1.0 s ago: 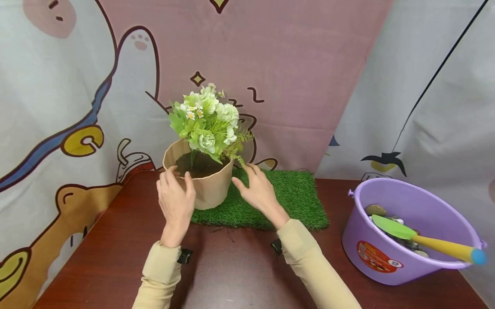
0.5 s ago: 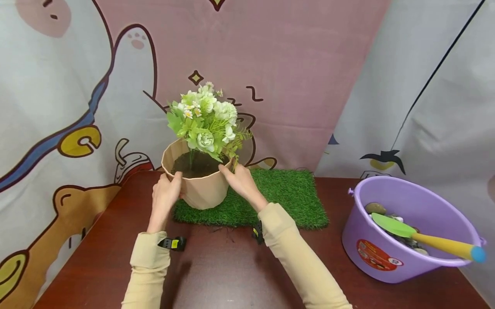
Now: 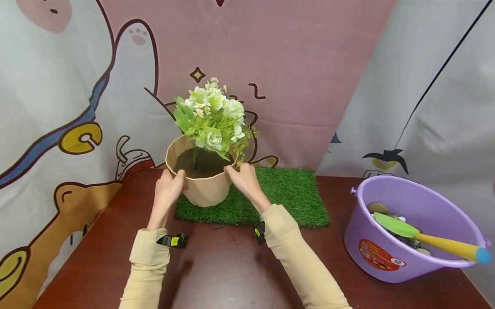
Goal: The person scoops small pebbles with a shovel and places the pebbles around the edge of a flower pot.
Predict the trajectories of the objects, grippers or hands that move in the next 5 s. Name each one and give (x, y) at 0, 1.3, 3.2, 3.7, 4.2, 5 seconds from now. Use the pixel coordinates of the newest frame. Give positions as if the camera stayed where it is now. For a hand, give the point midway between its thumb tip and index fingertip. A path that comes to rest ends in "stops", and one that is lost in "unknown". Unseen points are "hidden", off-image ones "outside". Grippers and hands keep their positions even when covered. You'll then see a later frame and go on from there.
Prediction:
beige flower pot with white flowers: (206, 157) (256, 158) stops
purple bucket of pebbles: (408, 230) (408, 230) (408, 230) (410, 229) (401, 228) (373, 229)
left hand: (185, 176) (233, 165) (375, 217) (377, 222) (371, 226) (346, 231)
right hand: (236, 171) (285, 167) (487, 229) (483, 230) (457, 224) (436, 221)

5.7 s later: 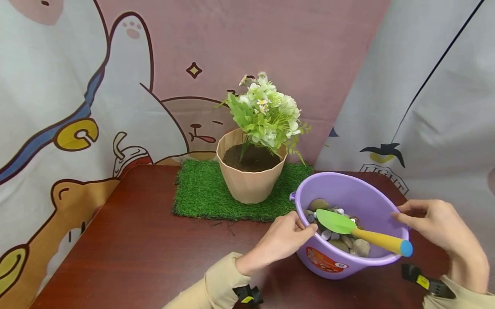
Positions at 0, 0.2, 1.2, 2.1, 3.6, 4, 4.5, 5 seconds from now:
purple bucket of pebbles: (346, 226) (342, 226) (326, 227) (300, 228) (265, 229) stops
green toy shovel with yellow handle: (356, 232) (356, 232) (356, 232) (356, 232) (356, 232) (275, 240) (285, 212) (287, 195)
left hand: (316, 230) (302, 216) (284, 202) (259, 202) (225, 203) (233, 190) stops
right hand: (399, 217) (395, 218) (381, 221) (355, 220) (317, 219) (283, 242) (301, 214) (297, 188)

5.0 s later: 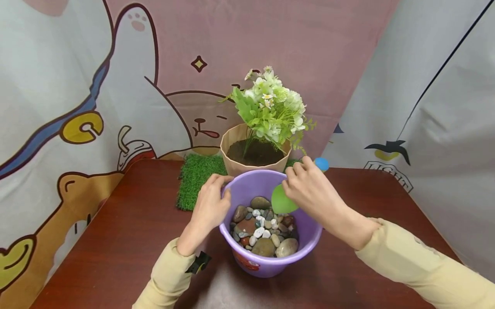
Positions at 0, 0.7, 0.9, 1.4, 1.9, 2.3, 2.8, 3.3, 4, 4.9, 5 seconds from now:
green toy shovel with yellow handle: (295, 189) (287, 195) (286, 199) (286, 201) (284, 200) (279, 209) (271, 213) (271, 208) (285, 191) (292, 154) (291, 152)
scoopful of small white and gray pebbles: hidden hidden hidden hidden hidden (257, 236) (251, 236) (242, 230) (253, 207) (262, 157) (261, 155)
right hand: (302, 183) (291, 188) (290, 191) (291, 194) (290, 197) (291, 204) (283, 210) (282, 207) (298, 191) (309, 153) (308, 149)

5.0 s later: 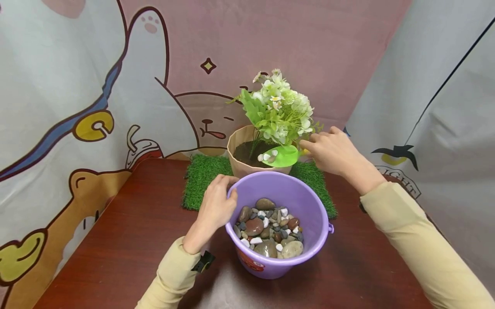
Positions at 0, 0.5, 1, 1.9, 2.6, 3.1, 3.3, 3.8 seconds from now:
green toy shovel with yellow handle: (299, 154) (297, 148) (304, 160) (302, 203) (288, 205) (283, 213) (285, 213) (279, 214)
scoopful of small white and gray pebbles: (268, 156) (257, 161) stops
right hand: (315, 152) (311, 144) (319, 159) (317, 198) (302, 201) (295, 209) (299, 211) (295, 206)

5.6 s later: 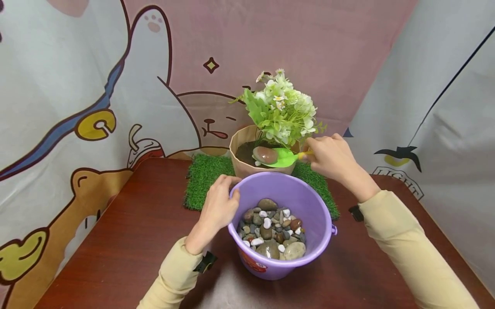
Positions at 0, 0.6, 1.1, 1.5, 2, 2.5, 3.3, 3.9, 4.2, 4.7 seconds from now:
green toy shovel with yellow handle: (297, 156) (284, 157) (284, 154) (290, 151) (299, 150) (310, 172) (306, 214) (287, 224) (286, 218) (294, 206)
flat reddish-brown stone: (265, 155) (255, 157) stops
large olive-brown stone: (268, 250) (268, 250) (268, 250) (268, 250) (268, 250) (268, 250) (268, 250) (266, 250) (261, 245) (261, 224)
right hand: (310, 155) (295, 157) (293, 153) (301, 146) (319, 150) (328, 171) (320, 206) (297, 218) (297, 214) (305, 202)

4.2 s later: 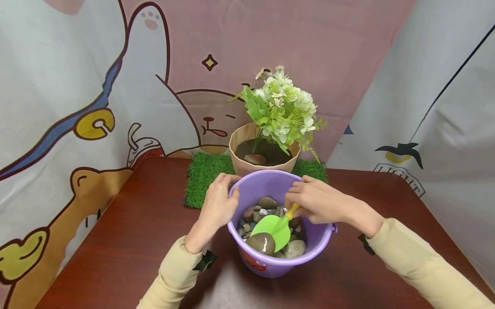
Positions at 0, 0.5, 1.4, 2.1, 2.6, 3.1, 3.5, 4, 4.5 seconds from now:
green toy shovel with yellow handle: (287, 217) (295, 204) (302, 177) (290, 158) (281, 154) (279, 155) (278, 150) (287, 158) (304, 180)
large olive-brown stone: (261, 244) (262, 223) (266, 183) (258, 154) (253, 151) (250, 150) (242, 154) stops
right hand: (297, 213) (305, 201) (315, 175) (305, 158) (296, 154) (291, 154) (289, 153) (299, 157) (315, 182)

